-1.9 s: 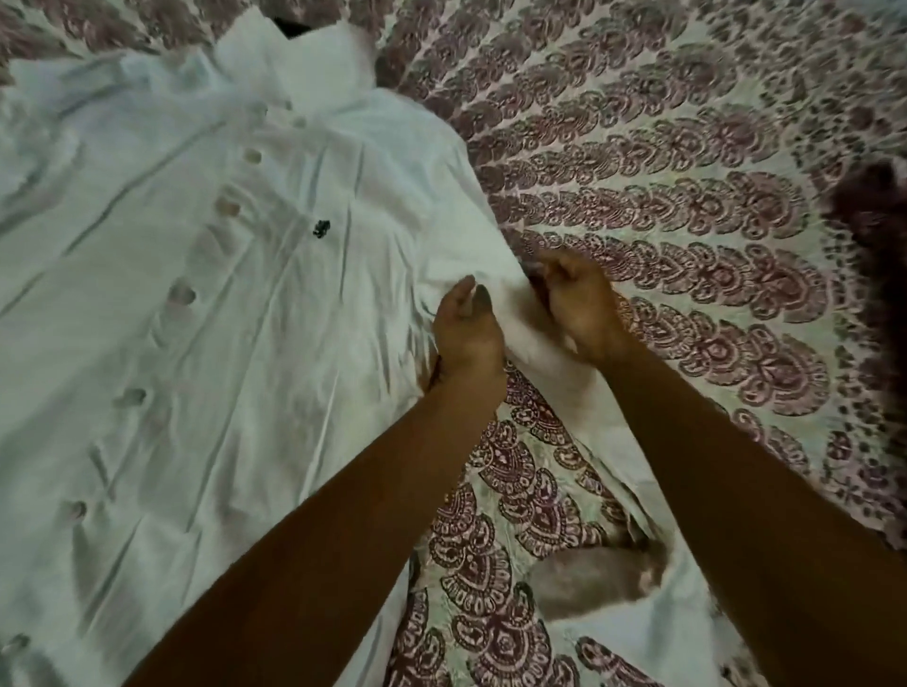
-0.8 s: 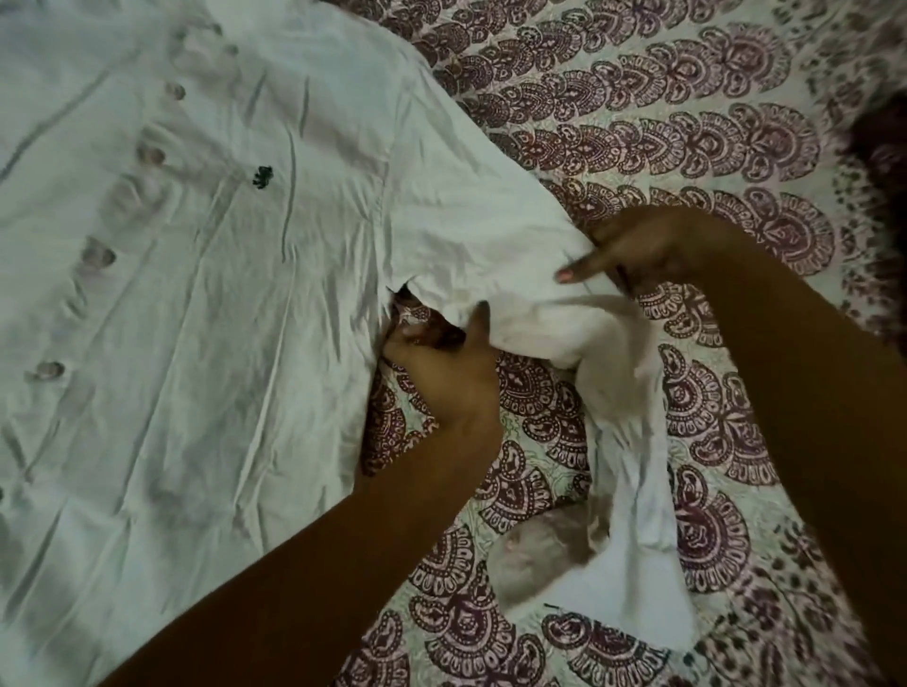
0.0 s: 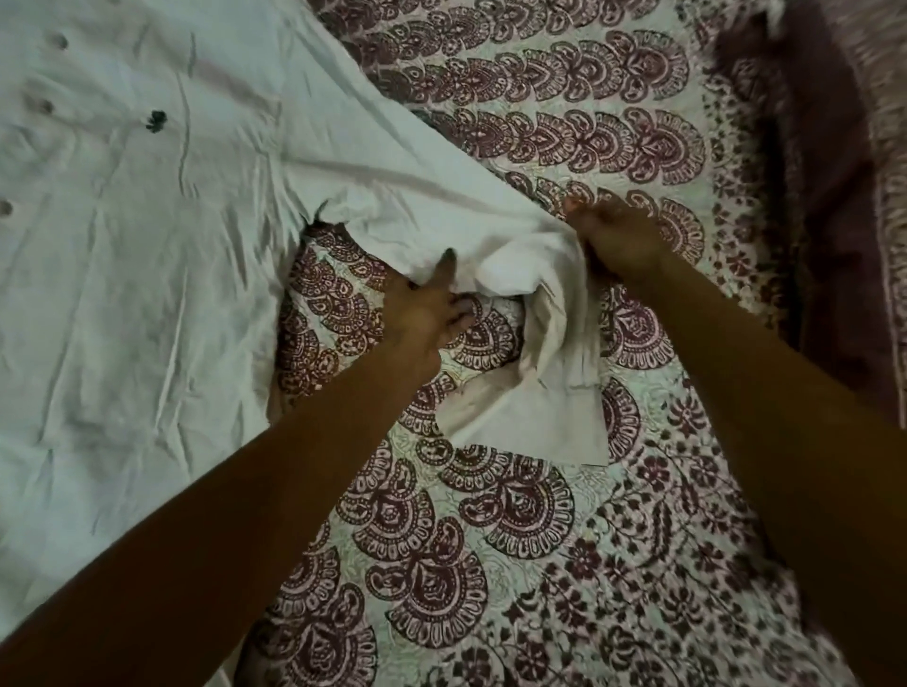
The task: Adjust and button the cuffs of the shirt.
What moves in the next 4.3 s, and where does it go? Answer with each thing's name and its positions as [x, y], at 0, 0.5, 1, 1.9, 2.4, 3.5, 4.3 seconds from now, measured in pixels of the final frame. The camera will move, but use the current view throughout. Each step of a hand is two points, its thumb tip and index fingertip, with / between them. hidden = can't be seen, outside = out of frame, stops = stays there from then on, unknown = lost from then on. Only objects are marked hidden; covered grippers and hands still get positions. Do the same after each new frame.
white button-up shirt: [142, 262] [164, 274] [168, 279] [165, 328] [121, 324] [64, 387] [23, 412]
left hand: [454, 254]/[454, 269] [493, 287]/[494, 303] [458, 358]/[456, 304] [514, 394]/[474, 381] [432, 454]/[408, 411] [420, 418]/[436, 404] [449, 410]/[455, 406]
right hand: [552, 200]/[559, 235] [594, 306]/[605, 323] [633, 384]/[642, 372] [471, 530]/[471, 486] [530, 452]/[544, 473] [474, 463]/[477, 450] [474, 431]/[469, 423]

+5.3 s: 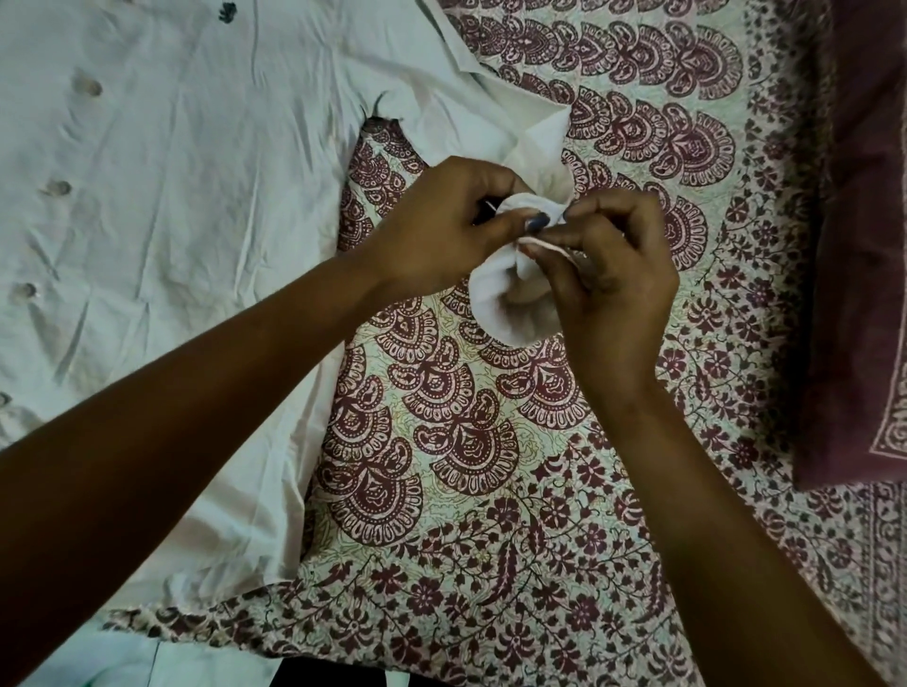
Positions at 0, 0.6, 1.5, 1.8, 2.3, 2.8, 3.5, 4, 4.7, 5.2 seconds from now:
white button-up shirt: [191, 177] [197, 172] [209, 177] [211, 176] [217, 178] [218, 180] [222, 174] [221, 174] [227, 170] [225, 168]
left hand: [549, 212]/[539, 225] [556, 233]/[554, 226] [517, 213]/[534, 202] [523, 215]/[530, 208] [544, 208]/[544, 214] [572, 212]/[560, 217] [552, 199]/[560, 190] [522, 212]/[538, 204] [538, 211]/[550, 201] [519, 232]/[529, 229]
right hand: [549, 232]/[552, 241] [579, 231]/[579, 232] [515, 237]/[538, 228] [549, 227]/[550, 221] [560, 226]/[559, 221] [589, 223]/[581, 221] [560, 224]/[564, 203] [540, 231]/[552, 213] [533, 235]/[556, 221] [534, 250]/[564, 225]

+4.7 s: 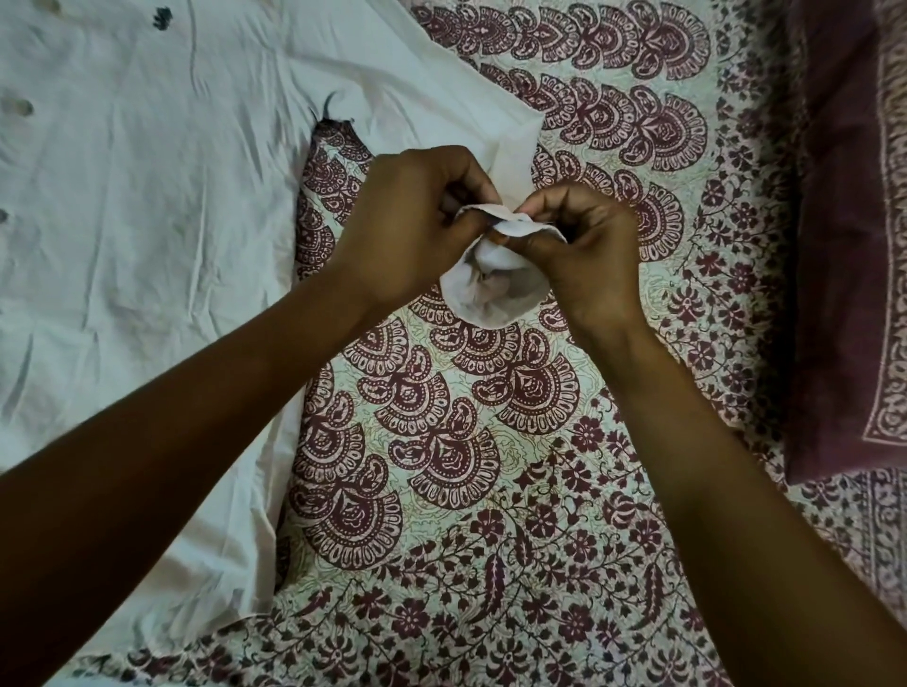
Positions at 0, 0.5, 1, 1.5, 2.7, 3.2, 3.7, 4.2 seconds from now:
white button-up shirt: [138, 188] [135, 186] [117, 183] [89, 161] [88, 144] [100, 143] [148, 160] [203, 172]
left hand: [490, 210]/[502, 198] [474, 233]/[485, 229] [489, 220]/[481, 214] [470, 196]/[466, 181] [488, 228]/[488, 240] [543, 206]/[552, 208] [566, 267]/[560, 262] [641, 312]/[630, 323]
right hand: [490, 235]/[512, 219] [491, 252]/[520, 224] [484, 237]/[532, 190] [483, 202]/[549, 180] [495, 231]/[515, 213] [626, 277]/[598, 267] [659, 283]/[626, 299] [730, 294]/[728, 280]

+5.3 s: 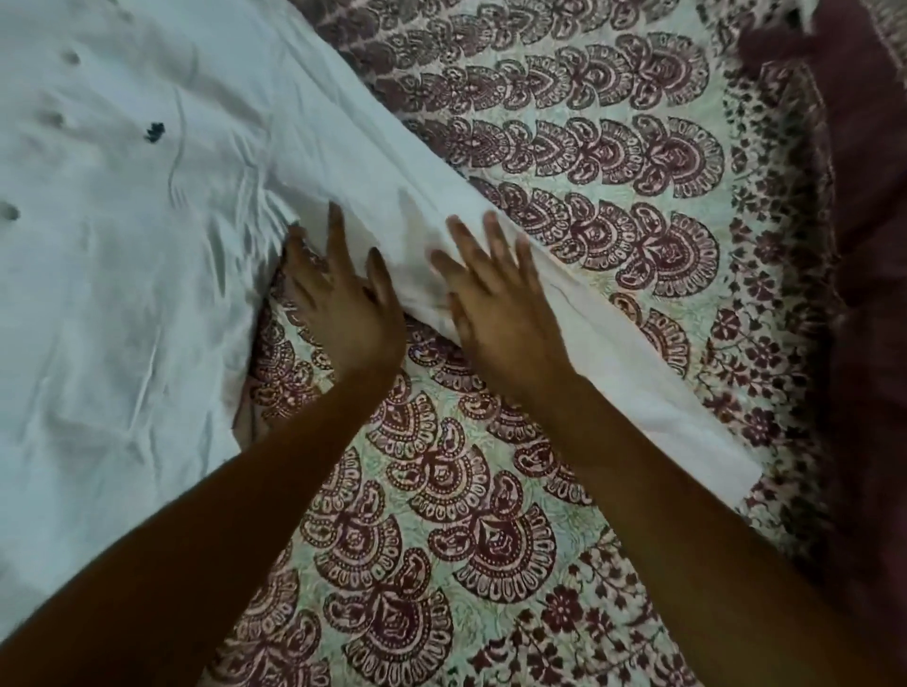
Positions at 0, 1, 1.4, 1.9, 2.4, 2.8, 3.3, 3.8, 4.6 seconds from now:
white button-up shirt: [128, 276] [138, 292] [148, 272] [150, 263] [130, 269] [107, 310] stops
left hand: [369, 247]/[329, 212] [407, 282]/[344, 247] [408, 285]/[345, 246] [529, 424]/[532, 352] [500, 455]/[528, 377] outside unknown
right hand: [446, 294]/[432, 247] [446, 190]/[475, 129] [540, 330]/[577, 257] [609, 453]/[662, 382] [597, 500]/[658, 397] outside/[108, 527] unknown

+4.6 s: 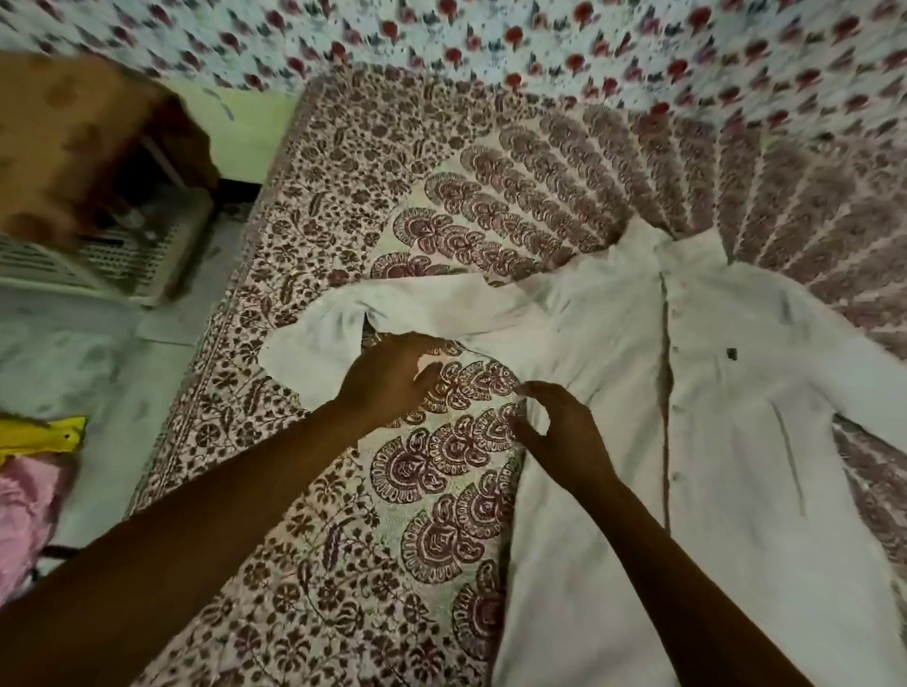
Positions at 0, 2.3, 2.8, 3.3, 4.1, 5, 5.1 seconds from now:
white button-up shirt: [701, 460] [660, 437] [624, 444] [574, 447] [547, 473] stops
right hand: [510, 422]/[515, 391] [452, 354]/[477, 318] [374, 434]/[364, 436] [286, 439]/[293, 438] [276, 434]/[282, 428] [274, 462]/[299, 445] [261, 469]/[307, 452]

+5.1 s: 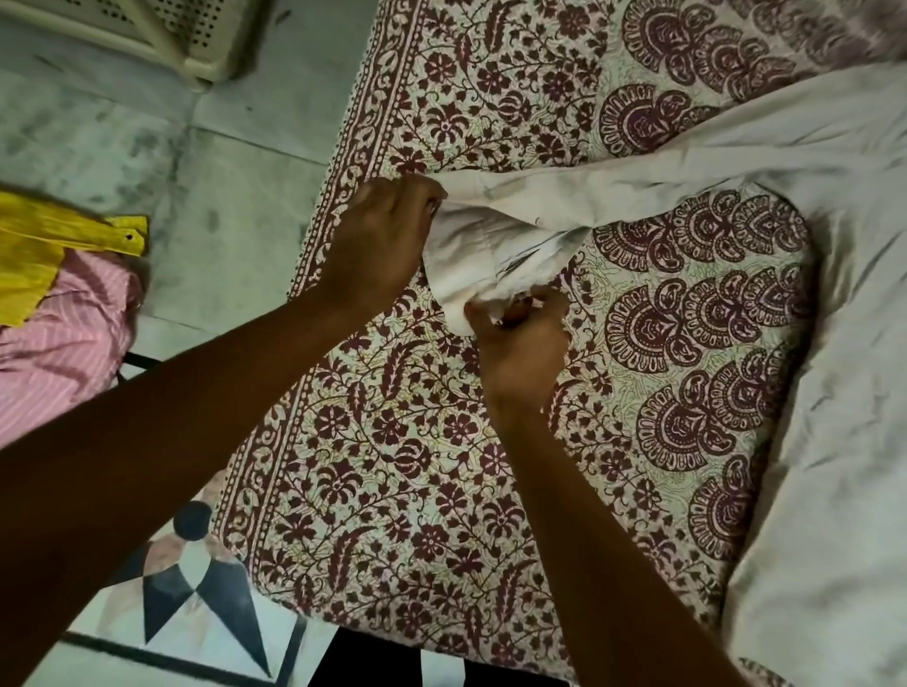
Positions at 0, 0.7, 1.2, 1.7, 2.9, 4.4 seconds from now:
white button-up shirt: [853, 368] [863, 371] [854, 371] [850, 368] [870, 377] [898, 411]
left hand: [435, 197]/[435, 192] [439, 250]/[449, 237] [440, 244]/[451, 231] [457, 191]/[463, 169] [514, 244]/[509, 213] [548, 263]/[541, 218]
right hand: [466, 300]/[521, 288] [471, 322]/[479, 314] [483, 261]/[489, 239] [500, 231]/[507, 214] [533, 288]/[525, 279] [564, 270]/[622, 248]

